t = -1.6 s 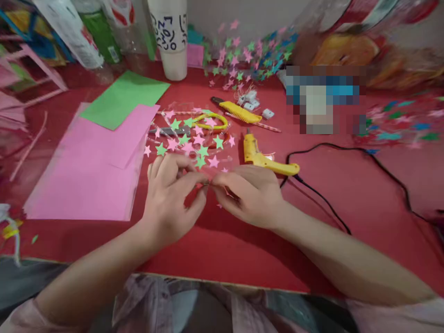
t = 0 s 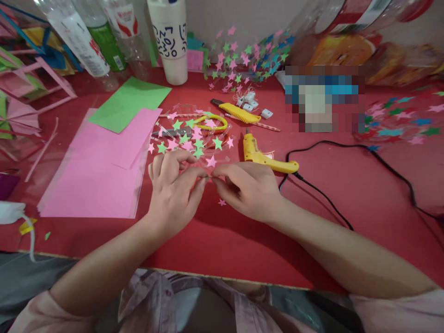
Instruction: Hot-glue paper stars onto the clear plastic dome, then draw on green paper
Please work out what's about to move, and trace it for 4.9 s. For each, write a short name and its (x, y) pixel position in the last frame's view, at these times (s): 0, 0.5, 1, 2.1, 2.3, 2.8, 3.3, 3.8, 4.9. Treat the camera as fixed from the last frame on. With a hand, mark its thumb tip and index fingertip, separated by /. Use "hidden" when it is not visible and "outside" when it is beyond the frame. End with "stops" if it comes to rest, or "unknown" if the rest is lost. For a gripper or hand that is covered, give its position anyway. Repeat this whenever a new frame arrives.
clear plastic dome with pink and green stars: (191, 143) (192, 143) (191, 143) (192, 143) (193, 143) (191, 143) (191, 143) (191, 149) (183, 151)
small green paper star: (210, 178) (209, 177) (209, 177) (209, 176) (209, 177) (208, 177) (204, 181) (200, 176) hidden
left hand: (201, 175)/(203, 179) (201, 173)/(203, 178) (202, 175)/(204, 177) (201, 174)/(204, 178) (200, 177)/(204, 180) (202, 177)/(204, 177) (195, 175)/(201, 171) (177, 159)/(183, 157) (157, 165)/(157, 161)
right hand: (216, 177)/(214, 178) (216, 176)/(213, 178) (215, 177)/(213, 178) (215, 177)/(212, 177) (212, 178)/(211, 178) (213, 179)/(212, 183) (211, 179)/(209, 177) (218, 183)/(205, 176) (214, 132)/(215, 123)

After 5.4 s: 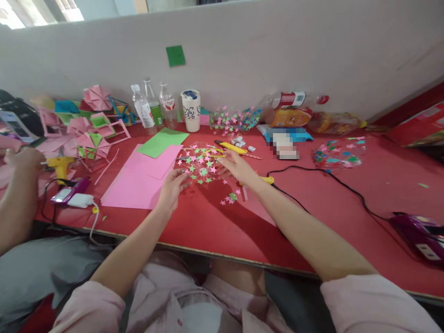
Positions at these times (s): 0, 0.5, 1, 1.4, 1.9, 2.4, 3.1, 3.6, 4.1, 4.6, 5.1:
left hand: (187, 172)/(185, 172) (186, 176)/(184, 172) (189, 174)/(187, 169) (186, 178)/(183, 168) (183, 166)/(186, 166) (177, 158)/(187, 161) (199, 164)/(195, 165) (220, 204)/(219, 210) (220, 202)/(223, 203) (222, 203)/(225, 204) (213, 161)/(215, 158)
right hand: (216, 158)/(218, 153) (217, 158)/(218, 155) (218, 158)/(221, 156) (217, 157)/(219, 155) (217, 158)/(221, 156) (221, 160)/(223, 160) (238, 176)/(235, 178) (232, 190)/(231, 193) (235, 185)/(232, 188) (232, 192)/(230, 194) (231, 159)/(228, 161)

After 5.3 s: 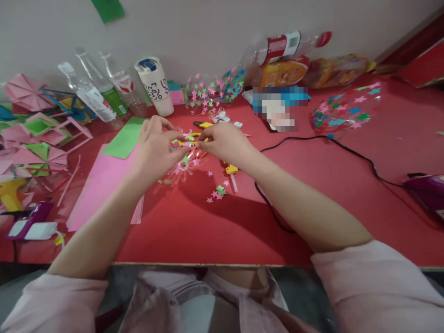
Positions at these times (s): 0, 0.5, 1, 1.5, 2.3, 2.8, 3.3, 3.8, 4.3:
left hand: (188, 144)/(184, 140) (186, 144)/(186, 142) (187, 147)/(187, 142) (188, 148)/(188, 145) (184, 140)/(186, 136) (150, 140)/(155, 137) (206, 196)/(208, 201) (209, 204)/(210, 209) (206, 195)/(206, 208)
right hand: (199, 142)/(198, 145) (197, 144)/(188, 142) (191, 147)/(189, 143) (195, 148)/(194, 146) (207, 136)/(200, 136) (211, 129)/(208, 134) (222, 182)/(219, 184) (207, 176)/(212, 176) (206, 188)/(208, 191)

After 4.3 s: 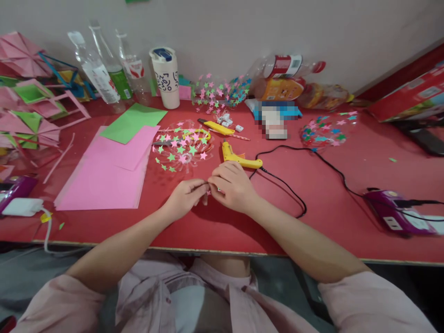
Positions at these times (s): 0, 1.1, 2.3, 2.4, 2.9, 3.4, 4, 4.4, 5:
yellow hot glue gun: (236, 158) (231, 158) (225, 188) (225, 188) (224, 187) (224, 187) (224, 187) (224, 188) (235, 157)
small pink paper star: (208, 188) (203, 181) (183, 160) (183, 160) (183, 160) (183, 159) (182, 159) (183, 159) (205, 185)
left hand: (209, 186)/(207, 198) (198, 182)/(199, 191) (178, 169)/(182, 175) (179, 169)/(183, 175) (179, 169)/(182, 175) (179, 168)/(182, 175) (178, 168)/(182, 175) (179, 170)/(183, 174) (202, 186)/(200, 195)
right hand: (210, 179)/(210, 183) (234, 165)/(227, 160) (212, 195)/(224, 194) (211, 194)/(224, 193) (212, 193)/(226, 192) (211, 193)/(226, 193) (211, 192)/(226, 193) (211, 194)/(227, 193) (239, 164)/(237, 156)

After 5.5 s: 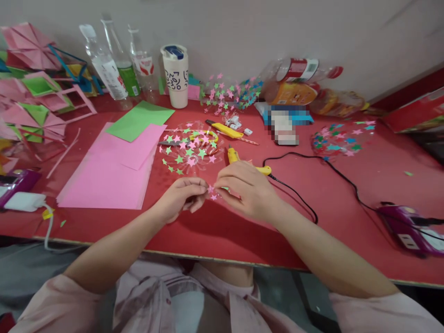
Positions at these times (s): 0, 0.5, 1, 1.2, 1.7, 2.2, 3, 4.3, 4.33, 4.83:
small pink paper star: (211, 190) (216, 168) (209, 175) (209, 174) (208, 174) (208, 172) (206, 172) (203, 170) stops
left hand: (206, 188)/(205, 196) (198, 179)/(201, 174) (199, 172)/(203, 169) (200, 174)/(206, 170) (201, 174)/(205, 172) (202, 175)/(204, 172) (200, 175)/(202, 174) (190, 164)/(187, 168) (191, 165)/(188, 170) (207, 190)/(186, 203)
right hand: (218, 187)/(216, 190) (221, 169)/(220, 172) (214, 171)/(215, 176) (213, 171)/(213, 176) (215, 171)/(213, 175) (214, 170)/(213, 173) (211, 171)/(211, 174) (220, 164)/(215, 167) (221, 163)/(216, 166) (237, 169)/(233, 171)

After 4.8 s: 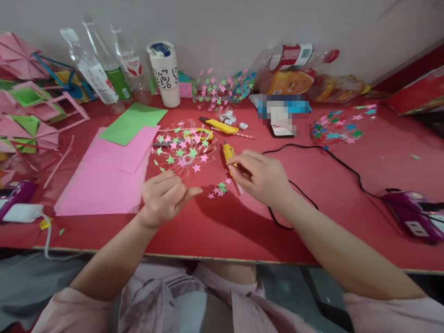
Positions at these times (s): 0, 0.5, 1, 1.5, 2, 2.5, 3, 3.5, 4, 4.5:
left hand: (200, 189)/(178, 204) (112, 130)/(102, 146) (142, 144)/(137, 155) (158, 171)/(163, 179) (140, 144)/(147, 159) (153, 151)/(154, 168) (156, 158)/(148, 165) (190, 184)/(190, 207) (212, 199)/(203, 209) (215, 194)/(206, 204)
right hand: (230, 165)/(227, 168) (229, 162)/(225, 164) (230, 177)/(229, 178) (223, 186)/(224, 187) (222, 185)/(225, 190) (221, 183)/(223, 186) (221, 178)/(218, 180) (212, 195)/(211, 194) (213, 189)/(218, 192) (215, 184)/(217, 188)

